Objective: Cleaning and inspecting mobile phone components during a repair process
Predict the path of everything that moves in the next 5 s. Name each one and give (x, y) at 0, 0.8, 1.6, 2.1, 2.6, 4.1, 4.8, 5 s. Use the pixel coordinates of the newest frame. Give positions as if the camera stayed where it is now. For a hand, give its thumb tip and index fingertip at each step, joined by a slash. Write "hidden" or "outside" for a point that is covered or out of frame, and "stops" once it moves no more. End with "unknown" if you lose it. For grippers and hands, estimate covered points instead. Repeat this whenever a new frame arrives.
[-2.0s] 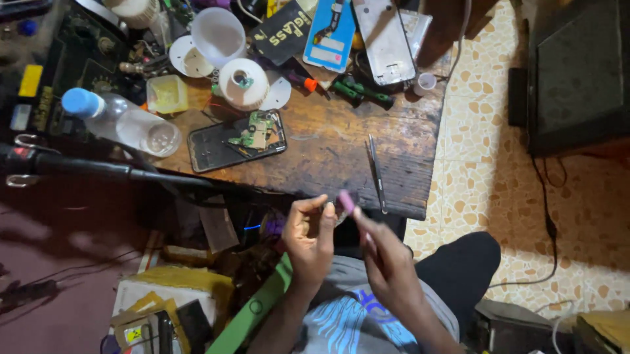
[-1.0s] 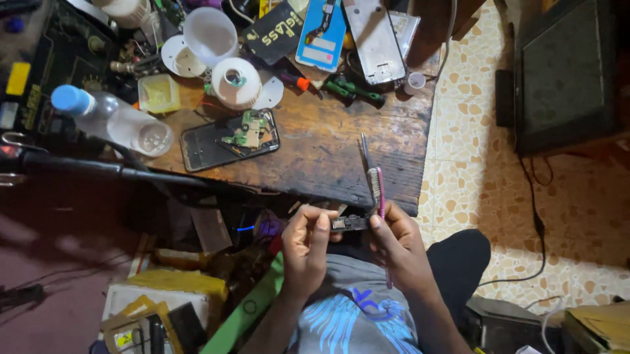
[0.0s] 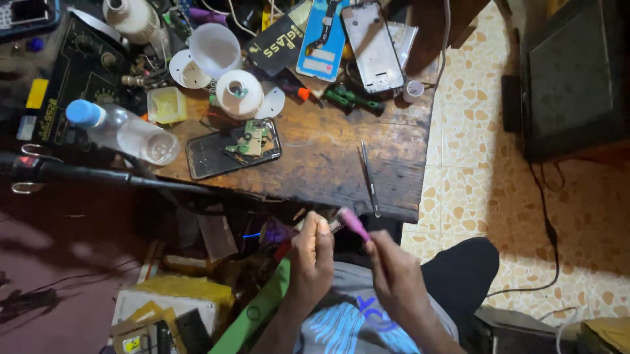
pink toothbrush: (365, 236) (404, 216) (463, 162) (497, 262) (511, 268) (464, 198) (471, 215) (465, 215)
small dark phone speaker module: (332, 224) (306, 163) (308, 156) stops
left hand: (320, 226)/(324, 242) (306, 181)/(302, 181) (308, 277)/(341, 286) (319, 212)/(325, 203) (334, 169)/(335, 160) (351, 102)/(309, 49) (325, 73)/(291, 20) (324, 90)/(288, 42)
right hand: (369, 247)/(364, 248) (398, 227)/(394, 229) (459, 162)/(448, 152) (484, 264)/(493, 264) (506, 277)/(511, 275) (454, 200)/(449, 200) (461, 217)/(453, 215) (456, 217)/(449, 216)

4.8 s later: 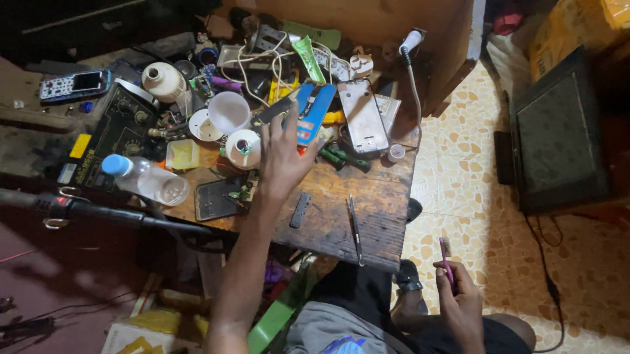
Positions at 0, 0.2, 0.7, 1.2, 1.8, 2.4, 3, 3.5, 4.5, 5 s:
pink toothbrush: (449, 270) (444, 271) (441, 272) (445, 281) (450, 283) (455, 284) (424, 271) (416, 279) (375, 279) (409, 203)
phone screen with blue backing: (311, 112) (315, 123) (319, 178) (319, 124) (306, 96) stops
silver-white phone frame: (363, 116) (363, 116) (363, 116) (363, 116) (360, 115) (354, 139) (382, 238) (362, 236) (348, 250) (278, 246)
left hand: (318, 139)/(292, 98) (313, 159)/(287, 118) (283, 209)/(327, 200) (313, 169)/(309, 139) (347, 128)/(337, 134) (340, 160)/(336, 165) (353, 255)/(354, 268) (330, 216)/(391, 220) (311, 234)/(379, 233) (243, 238)/(282, 213)
right hand: (440, 272)/(434, 269) (436, 272)/(430, 270) (432, 274)/(426, 271) (437, 283)/(432, 277) (443, 285)/(437, 279) (445, 285)/(436, 281) (409, 279)/(400, 278) (419, 278)/(402, 274) (392, 275)/(391, 275) (393, 196)/(386, 185)

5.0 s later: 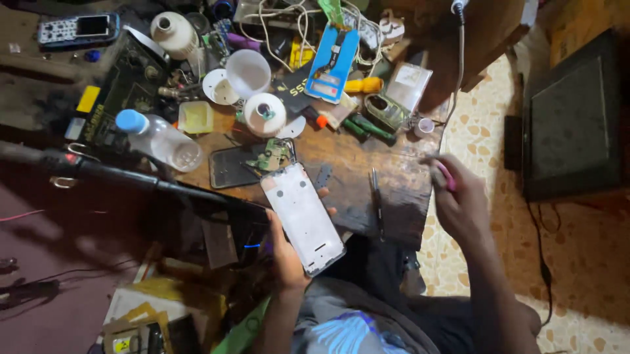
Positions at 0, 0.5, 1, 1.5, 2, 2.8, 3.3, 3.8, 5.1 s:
pink toothbrush: (448, 179) (208, 92) (187, 114) (416, 228) (435, 246) (435, 260) (436, 251) (442, 258) (451, 192)
silver-white phone frame: (302, 218) (199, 257) (171, 262) (350, 229) (377, 233) (370, 226) (382, 231) (374, 225) (338, 215)
clear plastic bottle with blue cap: (162, 143) (162, 143) (158, 139) (413, 183) (432, 194) (429, 211) (426, 202) (438, 209) (410, 170)
left hand: (267, 208)/(307, 185) (162, 275)/(181, 223) (136, 275)/(170, 220) (308, 207)/(358, 184) (337, 208)/(392, 194) (332, 205)/(380, 190) (345, 207)/(395, 196) (339, 203)/(389, 192) (306, 198)/(347, 187)
right hand: (430, 172)/(423, 159) (196, 144)/(198, 97) (157, 166)/(163, 87) (420, 211)/(373, 183) (428, 219)/(387, 202) (421, 235)/(384, 218) (415, 228)/(384, 208) (433, 228)/(397, 211) (444, 207)/(449, 180)

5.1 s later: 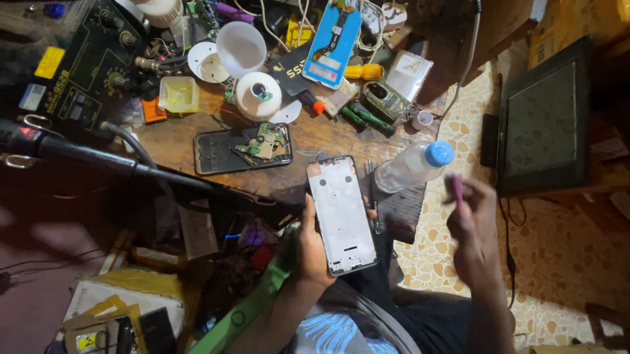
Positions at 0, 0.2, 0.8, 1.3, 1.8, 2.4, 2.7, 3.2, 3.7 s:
pink toothbrush: (458, 195) (402, 248) (386, 232) (389, 233) (387, 243) (390, 252) (395, 239) (395, 231) (375, 252)
silver-white phone frame: (342, 214) (348, 217) (349, 223) (347, 220) (347, 224) (351, 224) (359, 234) (359, 232) (351, 219)
left hand: (308, 196)/(351, 185) (314, 200)/(357, 188) (316, 206)/(351, 187) (317, 205)/(346, 192) (318, 208)/(361, 201) (322, 207)/(343, 198) (332, 210)/(369, 209) (316, 210)/(364, 207) (297, 216)/(311, 195)
right hand: (452, 210)/(454, 182) (412, 260)/(407, 246) (393, 250)/(398, 254) (396, 251)/(397, 257) (401, 268)/(394, 265) (402, 277)/(391, 255) (408, 271)/(394, 246) (391, 267)/(393, 252) (404, 266)/(385, 250)

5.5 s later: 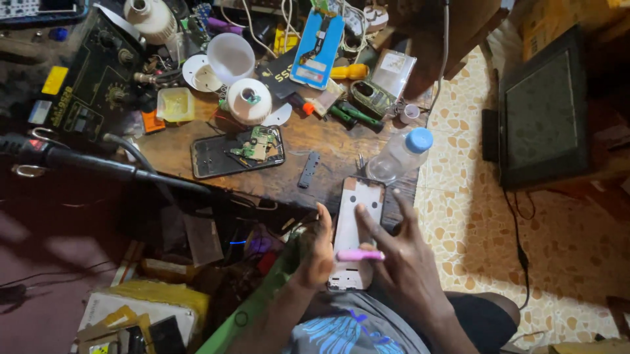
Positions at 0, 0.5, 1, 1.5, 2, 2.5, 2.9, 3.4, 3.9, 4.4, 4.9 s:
pink toothbrush: (372, 256) (376, 298) (418, 313) (461, 179) (439, 155) (425, 239) (439, 233) (437, 257) (459, 262) (441, 244) (442, 258)
silver-white phone frame: (356, 233) (353, 240) (353, 238) (347, 228) (341, 224) (359, 225) (362, 230) (357, 228) (356, 227) (369, 234) (364, 232)
clear plastic bottle with blue cap: (398, 157) (398, 157) (398, 157) (398, 157) (404, 160) (420, 207) (421, 198) (418, 220) (449, 230) (418, 213) (419, 224)
left hand: (315, 206)/(372, 210) (318, 223)/(340, 207) (316, 224)/(336, 214) (305, 199)/(372, 211) (313, 196)/(355, 200) (330, 214)/(329, 199) (333, 207)/(370, 199) (332, 222)/(348, 205) (324, 203)/(375, 207) (343, 226)/(357, 210) (338, 207)/(380, 201)
right hand: (368, 257)/(358, 215) (363, 277)/(354, 238) (396, 284)/(381, 270) (409, 193)/(453, 147) (386, 173)/(415, 146) (422, 218)/(420, 192) (429, 215)/(415, 187) (421, 234)/(413, 205) (449, 247)/(457, 210) (418, 228)/(407, 196) (417, 243)/(409, 209)

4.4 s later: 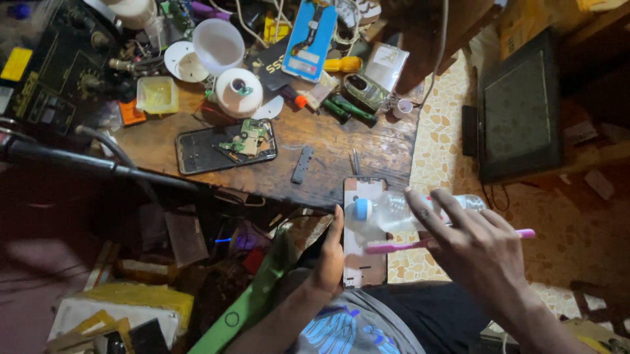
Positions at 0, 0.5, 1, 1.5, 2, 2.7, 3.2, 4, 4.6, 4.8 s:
pink toothbrush: (443, 242) (444, 255) (473, 276) (444, 264) (438, 269) (474, 251) (422, 161) (441, 190) (340, 225) (332, 241)
silver-white phone frame: (364, 232) (363, 231) (357, 228) (369, 235) (365, 229) (350, 229) (339, 220) (343, 209) (334, 199) (312, 186)
clear plastic bottle with blue cap: (420, 211) (421, 222) (451, 240) (419, 229) (416, 237) (457, 221) (416, 141) (404, 140) stops
left hand: (338, 224)/(352, 208) (336, 206)/(377, 199) (327, 207)/(370, 203) (344, 210)/(383, 204) (341, 207)/(380, 202) (321, 204)/(366, 203) (312, 194)/(357, 195) (312, 191)/(353, 183) (300, 189)/(346, 180) (281, 184)/(317, 165)
right hand: (419, 226)/(408, 194) (418, 241)/(410, 207) (461, 262)/(449, 220) (421, 253)/(415, 211) (425, 260)/(414, 220) (444, 251)/(468, 203) (396, 153)/(431, 122) (437, 210)/(443, 175) (360, 263)/(344, 230) (348, 280)/(337, 245)

